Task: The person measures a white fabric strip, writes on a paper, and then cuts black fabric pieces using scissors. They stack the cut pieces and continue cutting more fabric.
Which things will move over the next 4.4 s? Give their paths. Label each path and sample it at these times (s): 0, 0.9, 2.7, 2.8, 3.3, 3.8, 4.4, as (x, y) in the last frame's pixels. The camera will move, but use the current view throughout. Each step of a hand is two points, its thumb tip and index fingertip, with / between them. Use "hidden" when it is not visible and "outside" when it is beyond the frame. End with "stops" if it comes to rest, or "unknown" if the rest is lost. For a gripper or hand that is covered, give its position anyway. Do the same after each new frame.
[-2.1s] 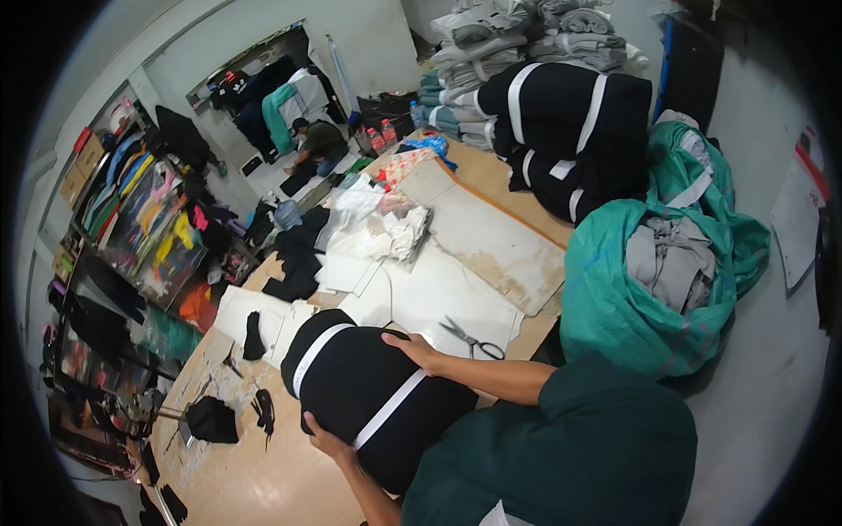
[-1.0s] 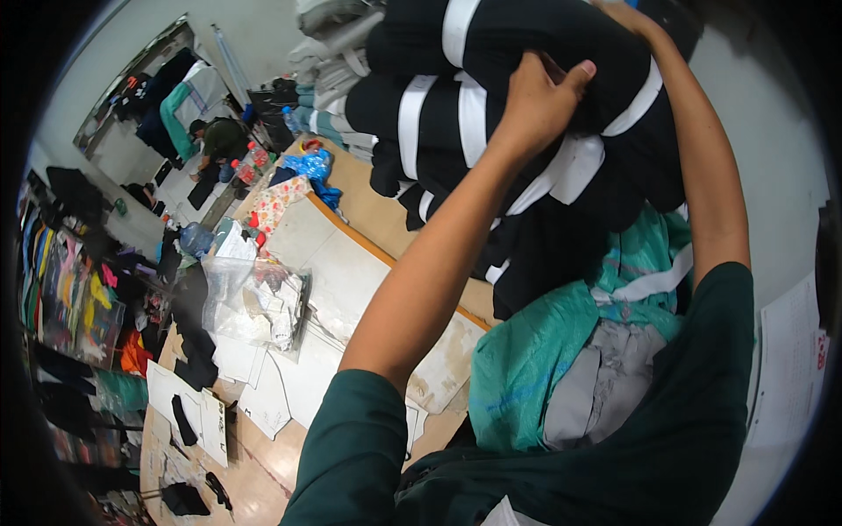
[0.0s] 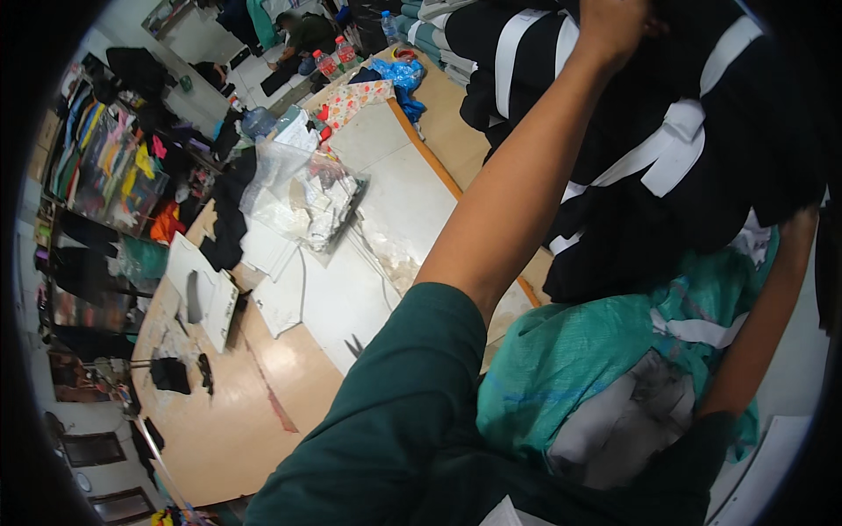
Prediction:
black fabric bundle with white ties: (710, 92) (642, 61) stops
white fabric strip: (697, 330) hidden hidden hidden (319, 436) (349, 496) (366, 441)
black scissors: (355, 347) (355, 347) (355, 347) (355, 347) (355, 347) (355, 347) (384, 419)
left hand: outside (434, 356)/(434, 344) (404, 512)/(431, 506) outside (227, 487)/(248, 492) outside (208, 512)/(197, 498)
right hand: (785, 163)/(782, 157) (761, 217)/(762, 211) unknown

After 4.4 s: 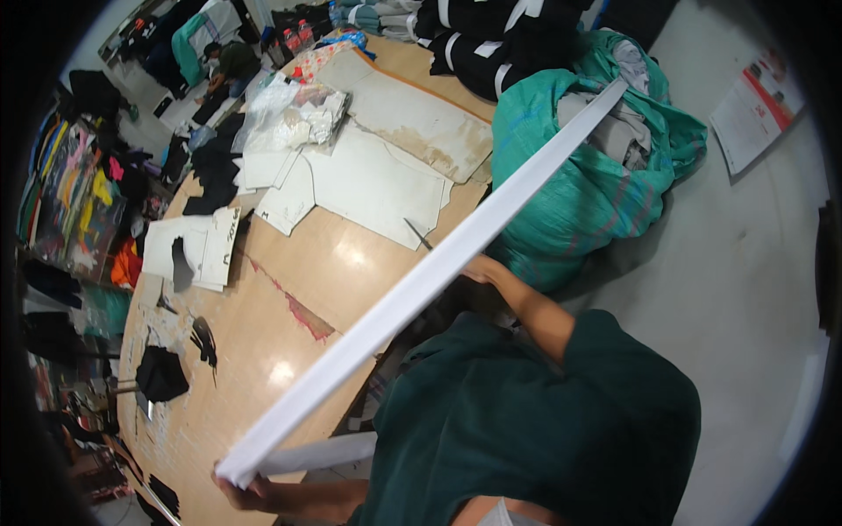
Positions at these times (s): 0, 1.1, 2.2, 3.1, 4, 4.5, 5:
white fabric strip: (414, 292) (405, 256) (203, 481) (309, 336) (317, 361) (309, 362) (302, 347)
black scissors: (426, 243) (586, 151) (400, 252) stops
left hand: (239, 480)/(217, 462) (258, 390)/(272, 401) (150, 455)/(206, 460) (259, 429)/(257, 427) (257, 465)/(258, 460) (256, 470)/(256, 468) (251, 478)/(248, 471)
right hand: (440, 260)/(435, 258) (594, 158)/(586, 168) (276, 341)/(264, 345) (395, 207)/(391, 205) (419, 263)/(406, 263) (404, 243)/(401, 246) (403, 196)/(405, 204)

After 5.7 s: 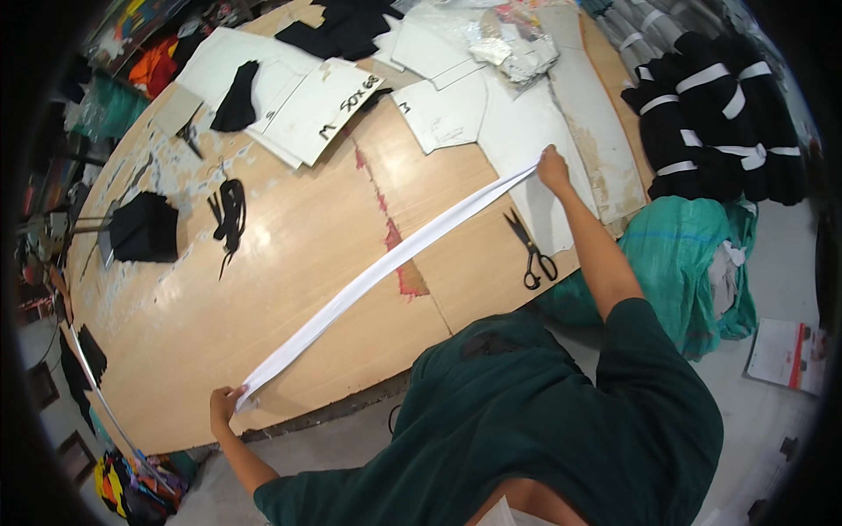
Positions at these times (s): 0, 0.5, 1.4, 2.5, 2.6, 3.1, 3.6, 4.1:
white fabric strip: (382, 267) (397, 262) (328, 280) stops
paper stack with binder clip: hidden hidden outside outside outside outside (461, 252) (442, 262)
paper slip: hidden hidden hidden hidden hidden outside (468, 234) (439, 263)
left hand: (243, 387)/(237, 400) (243, 357)/(231, 346) (393, 174)/(376, 165) (392, 181)/(379, 169) (392, 181)/(380, 170) (694, 332)/(708, 257) unknown
right hand: (545, 152)/(546, 151) (543, 157)/(543, 151) outside outside outside outside (479, 172)/(471, 168) (432, 213)/(424, 197)

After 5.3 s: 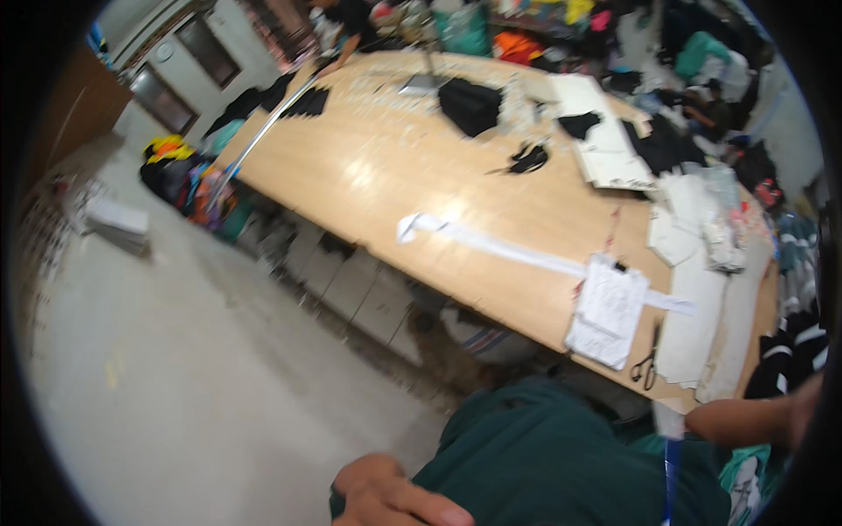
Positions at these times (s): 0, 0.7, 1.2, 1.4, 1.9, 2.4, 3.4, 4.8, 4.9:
blue and white pen: (671, 480) (542, 292) stops
white face mask: (668, 421) (621, 280) (421, 326) (374, 309) (237, 255) (126, 183) (106, 175) (92, 205) (92, 205)
left hand: outside (465, 414)/(521, 415) (293, 390)/(246, 366) (243, 400)/(235, 406) (236, 258)/(237, 256) (98, 196)/(102, 201) (126, 162)/(136, 156) (98, 231)/(101, 223) (95, 237)/(98, 228)

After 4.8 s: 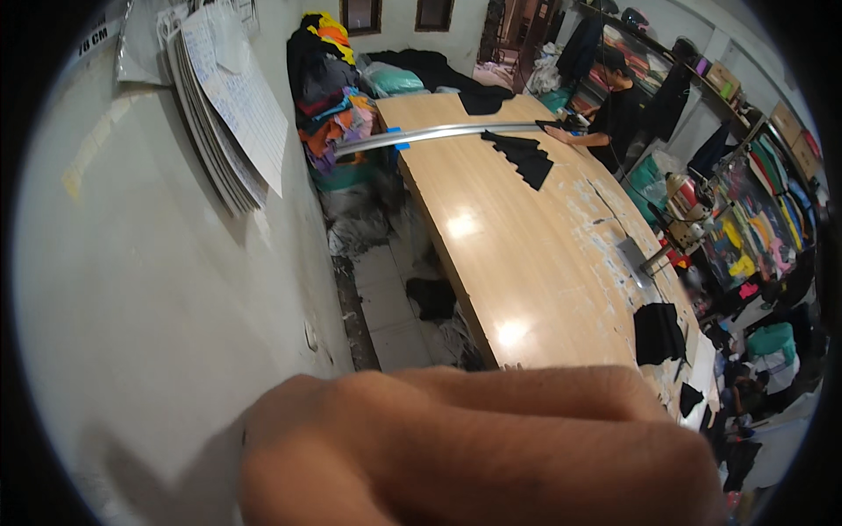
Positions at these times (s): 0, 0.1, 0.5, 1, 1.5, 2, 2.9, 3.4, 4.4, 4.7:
white fabric strip: (589, 474) (589, 474) (589, 474) (589, 474) (589, 474) (580, 471) (582, 500) stops
blue and white pen: (593, 511) (593, 511) (593, 511) (593, 511) (594, 508) outside outside outside stops
right hand: (501, 385)/(508, 364) (502, 399)/(510, 376) (497, 392)/(503, 374) (546, 459)/(544, 449) (570, 503)/(576, 504) outside stops

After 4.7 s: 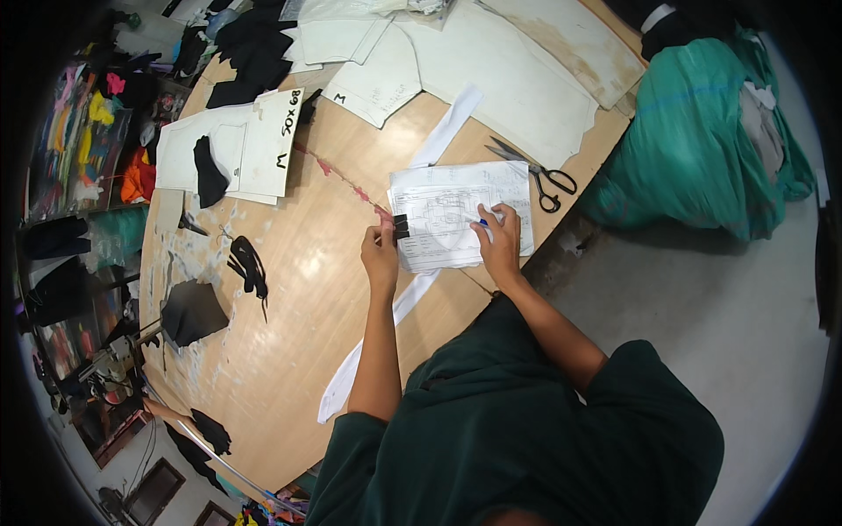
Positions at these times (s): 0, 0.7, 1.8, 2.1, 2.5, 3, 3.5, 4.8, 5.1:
white fabric strip: (414, 289) (414, 289) (414, 289) (414, 289) (384, 313) (336, 324) (314, 351) stops
paper stack with binder clip: (460, 216) (463, 218) (450, 231) (442, 236) stops
blue and white pen: (483, 224) (480, 222) (568, 207) (545, 218) (464, 245) (458, 248) (349, 391) (343, 395) (332, 417)
paper slip: (447, 218) (450, 219) (514, 204) (491, 214) (413, 254) (409, 255) (324, 394) (336, 409) (318, 418)
left hand: (390, 221)/(394, 235) (386, 225)/(380, 220) (389, 227)/(380, 218) (363, 314)/(348, 303) (350, 376)/(328, 370) (299, 412)/(283, 410) (314, 397)/(310, 378) (343, 409)/(343, 390) (320, 418)/(326, 397)
right hand: (475, 227)/(481, 208) (474, 225)/(480, 204) (546, 207)/(546, 197) (529, 213)/(525, 200) (449, 242)/(446, 230) (440, 243)/(444, 229) (345, 385)/(342, 361) (343, 396)/(345, 381) (333, 410)/(335, 400)

